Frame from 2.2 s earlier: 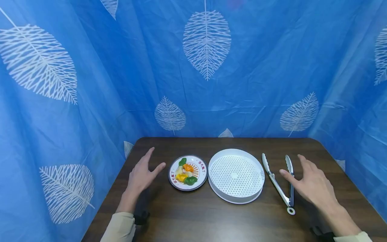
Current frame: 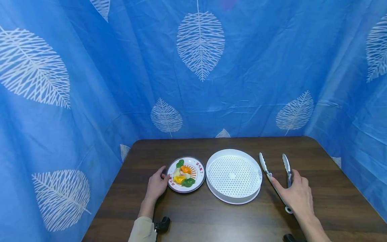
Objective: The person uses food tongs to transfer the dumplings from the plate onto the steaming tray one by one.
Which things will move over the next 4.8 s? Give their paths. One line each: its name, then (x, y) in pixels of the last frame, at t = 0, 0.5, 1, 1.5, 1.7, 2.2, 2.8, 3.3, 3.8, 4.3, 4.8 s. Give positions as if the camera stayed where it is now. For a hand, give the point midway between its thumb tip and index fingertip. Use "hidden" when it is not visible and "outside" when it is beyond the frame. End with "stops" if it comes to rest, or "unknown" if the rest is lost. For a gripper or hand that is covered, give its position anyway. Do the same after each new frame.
metal food tongs: (279, 179) (279, 179) (279, 179) (280, 180) (280, 180) (283, 178) (280, 175) (269, 174) (250, 175) (234, 178) (224, 179)
right hand: (286, 175) (284, 177) (283, 180) (283, 182) (284, 181) (287, 180) (284, 179) (274, 178) (257, 179) (242, 181) (231, 182)

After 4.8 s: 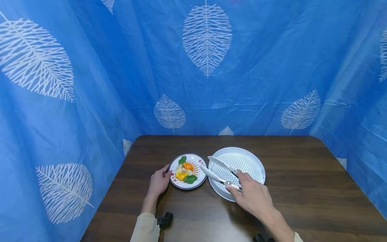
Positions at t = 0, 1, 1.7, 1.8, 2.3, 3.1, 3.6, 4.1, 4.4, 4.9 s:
metal food tongs: (227, 177) (212, 181) (210, 184) (210, 184) (212, 183) (235, 178) (245, 183) (244, 183) (243, 182) (235, 178)
green dumpling: (190, 179) (190, 179) (190, 180) (188, 181) (189, 180) (208, 170) (218, 175) stops
right hand: (234, 180) (220, 185) (218, 188) (218, 188) (220, 188) (244, 182) (252, 187) (250, 188) (250, 186) (240, 182)

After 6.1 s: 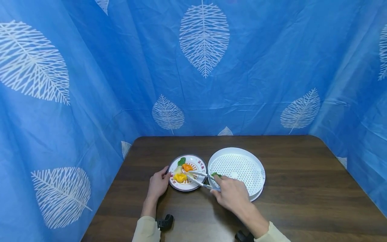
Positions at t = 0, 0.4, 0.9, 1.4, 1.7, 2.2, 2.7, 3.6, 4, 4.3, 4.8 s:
metal food tongs: (209, 182) (210, 182) (213, 179) (225, 176) (231, 176) (241, 176) (242, 177) (241, 177) (232, 175) (221, 176) (210, 179)
white dumpling: (189, 175) (188, 174) (188, 172) (198, 167) (205, 166) (216, 166) (218, 168) stops
right hand: (214, 186) (215, 185) (219, 184) (231, 180) (237, 179) (246, 180) (247, 181) (246, 180) (236, 178) (225, 180) (215, 182)

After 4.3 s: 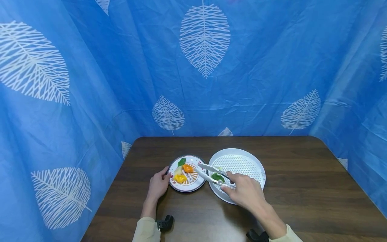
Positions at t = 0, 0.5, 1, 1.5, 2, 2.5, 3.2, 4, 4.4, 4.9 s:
metal food tongs: (221, 177) (210, 180) (205, 182) (203, 183) (203, 183) (209, 182) (221, 181) (239, 176) (248, 175) (252, 177)
yellow dumpling: (180, 178) (180, 178) (180, 178) (180, 178) (179, 179) (181, 175) (193, 173) (210, 165) (221, 163) (225, 166)
right hand: (225, 181) (215, 183) (209, 186) (207, 186) (207, 186) (213, 185) (227, 185) (245, 180) (254, 179) (256, 181)

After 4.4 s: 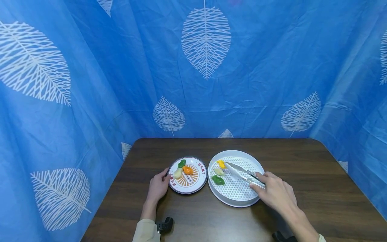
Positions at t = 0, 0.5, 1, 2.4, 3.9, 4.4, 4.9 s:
metal food tongs: (249, 177) (252, 179) (251, 180) (214, 177) (211, 177) (222, 179) (239, 184)
orange dumpling: (188, 171) (188, 171) (188, 171) (188, 171) (187, 170) (194, 169) (211, 171)
right hand: (255, 181) (257, 183) (257, 183) (219, 182) (215, 181) (227, 184) (244, 188)

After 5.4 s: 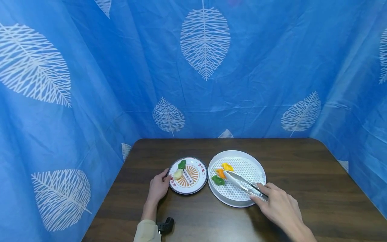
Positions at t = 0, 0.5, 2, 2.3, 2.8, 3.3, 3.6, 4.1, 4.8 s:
metal food tongs: (250, 188) (256, 190) (232, 183) (219, 182) (205, 180) (198, 177) (199, 178) (200, 178) (206, 181)
orange dumpling: (221, 174) (229, 178) (232, 181) (232, 181) (232, 181) (232, 181) (232, 181) hidden hidden
right hand: (255, 193) (262, 195) (235, 188) (224, 186) (209, 182) (203, 180) (201, 180) (204, 182) (211, 184)

